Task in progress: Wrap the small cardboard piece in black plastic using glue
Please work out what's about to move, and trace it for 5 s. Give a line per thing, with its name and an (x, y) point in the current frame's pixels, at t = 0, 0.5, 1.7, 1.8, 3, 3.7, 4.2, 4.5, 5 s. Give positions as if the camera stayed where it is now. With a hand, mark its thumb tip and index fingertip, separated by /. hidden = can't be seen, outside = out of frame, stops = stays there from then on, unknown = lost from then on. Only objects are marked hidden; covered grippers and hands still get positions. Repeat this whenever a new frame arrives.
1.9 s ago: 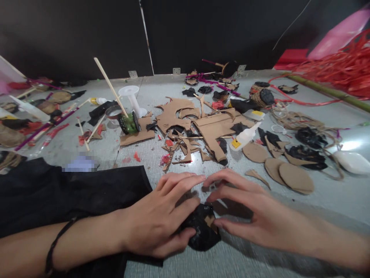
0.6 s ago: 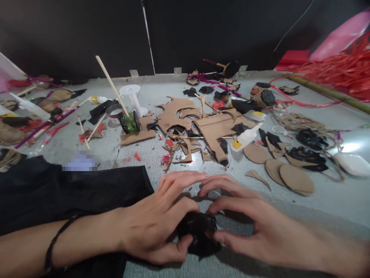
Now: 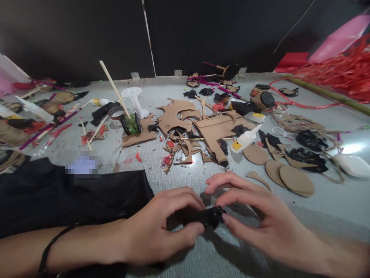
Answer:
cardboard disc wrapped in black plastic: (207, 218) (206, 218) (204, 219) (204, 220) (200, 218) (199, 218) (199, 221) (199, 224) (195, 232)
left hand: (204, 229)/(209, 224) (207, 221)/(203, 231) (207, 220)/(203, 229) (207, 219)/(203, 229) (201, 217)/(191, 224) (205, 219)/(194, 223) (206, 219)/(197, 223) (204, 218)/(200, 225) (200, 208)/(198, 224)
right hand: (218, 212)/(217, 217) (216, 209)/(203, 208) (214, 202)/(202, 205) (215, 202)/(202, 204) (216, 228)/(203, 207) (213, 234)/(202, 208) (214, 236)/(202, 210) (214, 239)/(203, 215) (214, 247)/(198, 217)

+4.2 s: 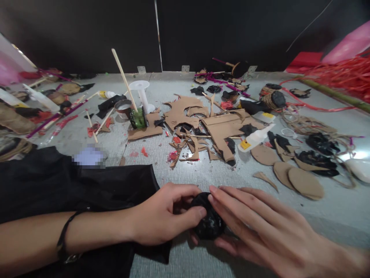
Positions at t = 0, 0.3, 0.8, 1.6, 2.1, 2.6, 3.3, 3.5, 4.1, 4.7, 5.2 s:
cardboard disc wrapped in black plastic: (208, 217) (208, 220) (205, 227) (203, 231) (203, 233) (205, 233) (203, 234) (203, 234) (207, 234) (206, 232) (207, 230)
left hand: (217, 215)/(206, 219) (216, 214)/(209, 220) (213, 203)/(207, 220) (215, 204)/(206, 223) (218, 217)/(202, 226) (211, 216)/(199, 227) (216, 209)/(202, 226) (216, 206)/(206, 224) (211, 234)/(208, 226) (212, 225)/(210, 224) (214, 226)/(212, 224)
right hand: (224, 233)/(212, 206) (224, 235)/(212, 211) (224, 243)/(208, 213) (227, 249)/(206, 218) (228, 250)/(205, 221) (234, 261)/(208, 228) (220, 247)/(209, 213) (220, 252)/(208, 213) (220, 252)/(207, 216) (224, 250)/(207, 217) (223, 246)/(208, 215)

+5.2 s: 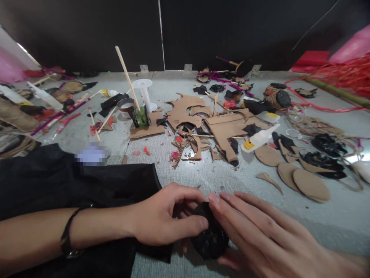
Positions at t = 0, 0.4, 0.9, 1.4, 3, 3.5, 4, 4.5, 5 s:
cardboard disc wrapped in black plastic: (210, 231) (210, 231) (210, 230) (210, 230) (210, 225) (210, 224) (209, 224) (212, 223) (213, 223)
left hand: (218, 227)/(215, 225) (215, 224)/(216, 221) (217, 226)/(213, 224) (217, 224)/(213, 224) (219, 217)/(214, 220) (218, 216)/(217, 217) (217, 216)/(212, 220) (219, 215)/(210, 218) (218, 213)/(211, 215)
right hand: (227, 248)/(211, 216) (228, 252)/(214, 217) (226, 247)/(213, 215) (227, 249)/(213, 214) (230, 238)/(214, 210) (242, 238)/(213, 214) unknown

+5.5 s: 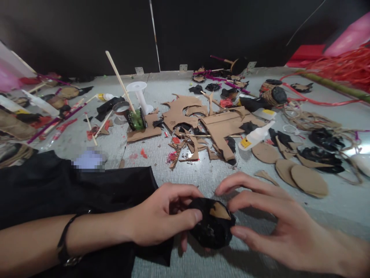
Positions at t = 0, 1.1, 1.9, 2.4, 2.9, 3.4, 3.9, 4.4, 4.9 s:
white glue bottle with yellow label: (255, 137) (255, 137) (255, 137) (255, 137) (255, 137) (255, 137) (255, 137) (253, 134) (264, 155)
left hand: (213, 216)/(209, 217) (205, 220)/(214, 205) (204, 257)/(244, 241) unknown
right hand: (229, 226)/(234, 220) (242, 199)/(247, 206) (233, 202)/(233, 207) (230, 204)/(227, 201) (232, 199)/(230, 190) (234, 167)/(234, 168) (246, 151)/(256, 122) (247, 149)/(241, 131) unknown

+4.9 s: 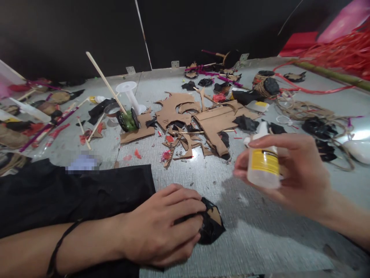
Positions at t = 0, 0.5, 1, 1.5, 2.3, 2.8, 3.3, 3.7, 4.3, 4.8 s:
white glue bottle with yellow label: (253, 148) (276, 199) (251, 209) (254, 212) (256, 222) (255, 218) (253, 215) (251, 212) (258, 212) (265, 157)
left hand: (201, 232)/(201, 225) (203, 245)/(205, 234) outside/(211, 246) (209, 275)/(211, 245) (210, 275)/(210, 247) (208, 271)/(210, 244) (209, 270)/(209, 245) (208, 266)/(210, 242) (209, 268)/(209, 244) (208, 267)/(207, 245)

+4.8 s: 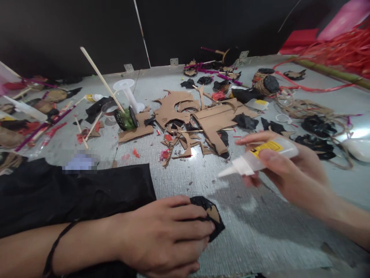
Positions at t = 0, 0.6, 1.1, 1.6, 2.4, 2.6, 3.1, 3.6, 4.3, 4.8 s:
cardboard disc wrapped in black plastic: (206, 219) (207, 219) (204, 217) (202, 214) (205, 199) (206, 199) (207, 201) (207, 203) (206, 215) (200, 202)
white glue bottle with yellow label: (265, 156) (259, 128) (240, 131) (245, 130) stops
left hand: (206, 268)/(206, 244) (204, 268)/(205, 245) (203, 260)/(205, 243) (201, 251)/(204, 240) (198, 238)/(207, 226) (198, 240)/(207, 228) (199, 244)/(206, 231) (200, 250)/(207, 239) (210, 229)/(207, 221) (200, 207)/(211, 203)
right hand: (253, 148)/(239, 147) (260, 123)/(255, 134) (233, 140)/(244, 123) (243, 141)/(259, 112) (216, 206)/(204, 177) (217, 207)/(205, 177) (219, 209)/(205, 179) (220, 210)/(206, 183) (221, 211)/(205, 183) (222, 188)/(208, 187)

